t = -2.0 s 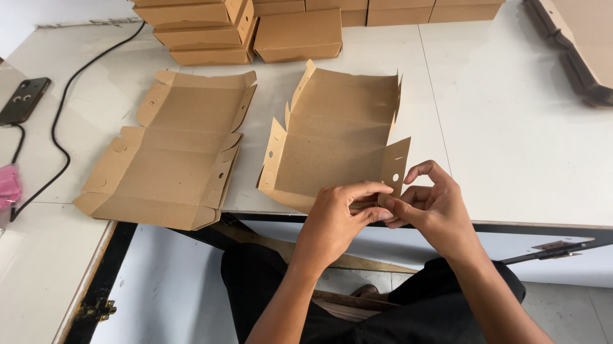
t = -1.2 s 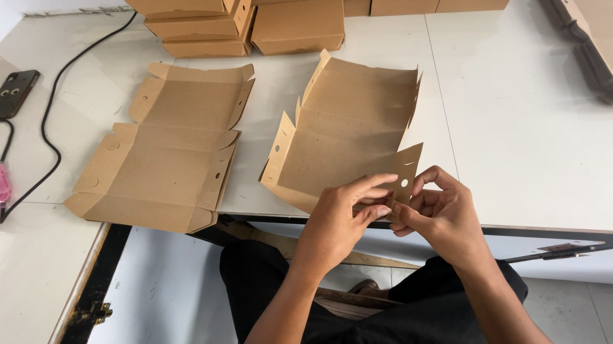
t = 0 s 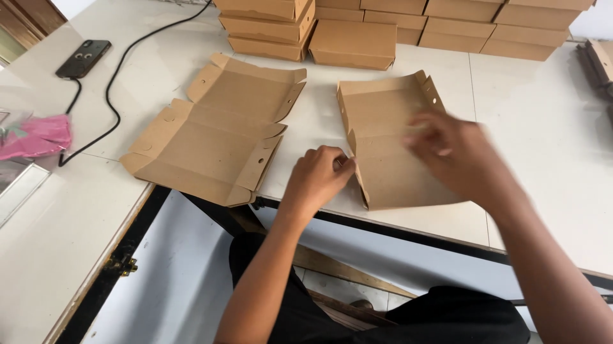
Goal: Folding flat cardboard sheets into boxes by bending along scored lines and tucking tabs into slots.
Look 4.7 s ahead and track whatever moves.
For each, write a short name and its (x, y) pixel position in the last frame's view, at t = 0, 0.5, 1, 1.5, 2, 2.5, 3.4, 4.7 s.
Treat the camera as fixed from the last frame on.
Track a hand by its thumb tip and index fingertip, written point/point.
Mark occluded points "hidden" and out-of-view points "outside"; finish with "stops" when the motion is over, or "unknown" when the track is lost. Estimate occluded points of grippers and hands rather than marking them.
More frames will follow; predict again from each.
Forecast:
brown cardboard clamshell box: (395, 139) (404, 130) (452, 145) (438, 148) (440, 162) (442, 162) (429, 154) (391, 75)
left hand: (354, 162)/(341, 174) (340, 150)/(343, 153) (364, 154)/(370, 146) (364, 154)/(366, 159) (368, 152)/(371, 156) (368, 154)/(371, 155) (358, 146)/(366, 138) (444, 83)/(446, 73)
right hand: (410, 143)/(411, 131) (367, 119)/(367, 114) (391, 153)/(388, 151) (383, 153)/(377, 147) (374, 159)/(378, 158) (376, 160)/(378, 158) (421, 163)/(423, 157) (462, 78)/(449, 90)

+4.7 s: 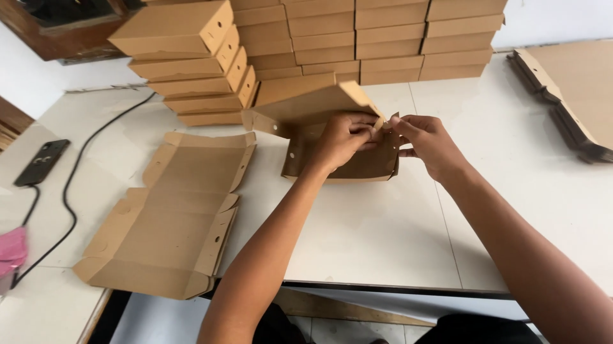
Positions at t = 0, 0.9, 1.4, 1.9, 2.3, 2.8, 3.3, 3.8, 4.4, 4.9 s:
brown cardboard clamshell box: (326, 129) (330, 148) (327, 149) (343, 143) (386, 123) (390, 131) (395, 139) (395, 139) (391, 131) (395, 132)
left hand: (375, 129)/(377, 117) (374, 139)/(371, 128) (378, 142)/(378, 139) (377, 137)/(385, 133) (330, 109)/(307, 79) (318, 102)/(322, 94) (330, 104)/(335, 103) (328, 105)/(333, 108) (347, 117)/(327, 97) (340, 114)/(341, 92)
right hand: (391, 121)/(385, 132) (386, 129)/(388, 140) (380, 136)/(389, 136) (397, 138)/(395, 128) (429, 118)/(428, 128) (328, 106)/(352, 63) (350, 104)/(364, 104) (346, 109)/(340, 114) (349, 111)/(353, 114) (344, 115)/(349, 126)

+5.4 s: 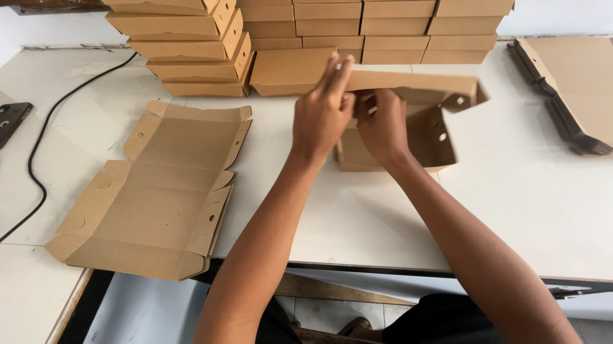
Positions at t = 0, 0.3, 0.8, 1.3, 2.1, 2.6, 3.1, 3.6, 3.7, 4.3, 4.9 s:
brown cardboard clamshell box: (402, 117) (328, 117) (345, 107) (329, 102) (339, 104) (337, 108) (333, 107) (334, 106) (339, 105) (359, 104) (367, 115)
left hand: (336, 93)/(347, 58) (277, 85)/(286, 44) (304, 76)/(303, 37) (371, 89)/(375, 89) (375, 91)/(380, 93) (372, 93)/(375, 99) (375, 95)/(374, 106) (377, 99)/(382, 101) (378, 98)/(382, 102) (395, 109)/(401, 85) (316, 96)/(325, 71)
right hand: (362, 105)/(357, 108) (350, 107)/(350, 109) (398, 98)/(405, 78) (378, 101)/(390, 91) (387, 99)/(390, 90) (384, 101)/(388, 103) (384, 102)/(388, 104) (382, 103)/(389, 106) (383, 102)/(393, 107) (392, 104)/(416, 64) (434, 109)/(421, 111)

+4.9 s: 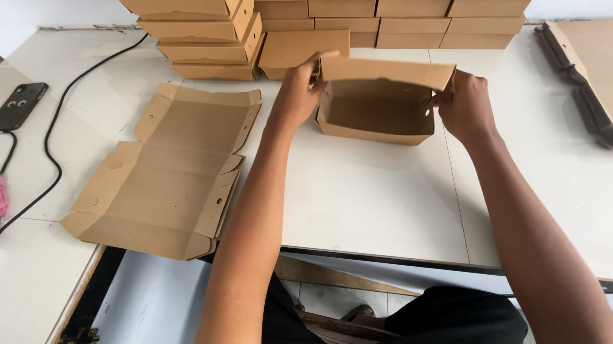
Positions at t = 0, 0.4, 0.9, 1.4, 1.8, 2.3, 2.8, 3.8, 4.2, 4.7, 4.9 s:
brown cardboard clamshell box: (379, 100) (374, 97) (371, 104) (369, 109) (379, 106) (411, 88) (410, 90) (410, 96) (409, 96) (412, 93) (414, 95)
left hand: (327, 79)/(337, 53) (325, 65)/(329, 59) (315, 85)/(319, 76) (325, 95)/(331, 74) (337, 80)/(339, 72) (366, 103)/(374, 72) (369, 80)/(366, 29) (372, 73)/(380, 58) (363, 76)/(375, 74) (365, 69)/(373, 70) (360, 69)/(373, 74)
right hand: (451, 96)/(438, 97) (439, 100)/(430, 85) (440, 105)/(428, 90) (425, 136)/(418, 66) (409, 108)/(412, 80) (463, 59)/(446, 62) (463, 64)/(445, 57) (464, 66)/(449, 62) (462, 68)/(451, 66) (473, 69)/(464, 48) (502, 56)/(466, 50)

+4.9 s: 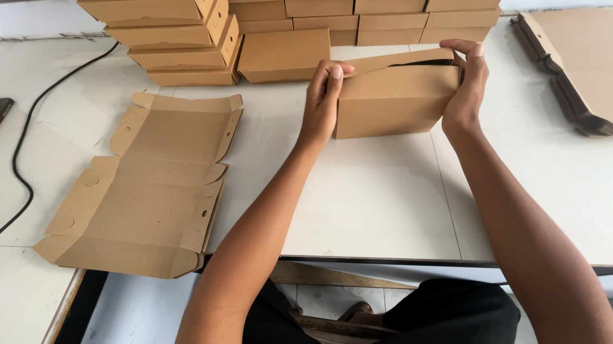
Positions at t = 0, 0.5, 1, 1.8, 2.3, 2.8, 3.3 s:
brown cardboard clamshell box: (395, 94) (385, 82) (379, 82) (379, 83) (379, 83) (376, 82) (369, 77)
left hand: (339, 70)/(352, 74) (345, 76)/(340, 69) (337, 80)/(337, 64) (338, 85)/(347, 67) (339, 83)/(343, 54) (347, 80)/(345, 62) (323, 74)/(323, 54)
right hand: (479, 50)/(443, 46) (460, 51)/(451, 68) (430, 57)/(422, 62) (437, 71)/(414, 55) (432, 68)/(410, 61) (422, 60)/(425, 54) (411, 69)/(412, 37)

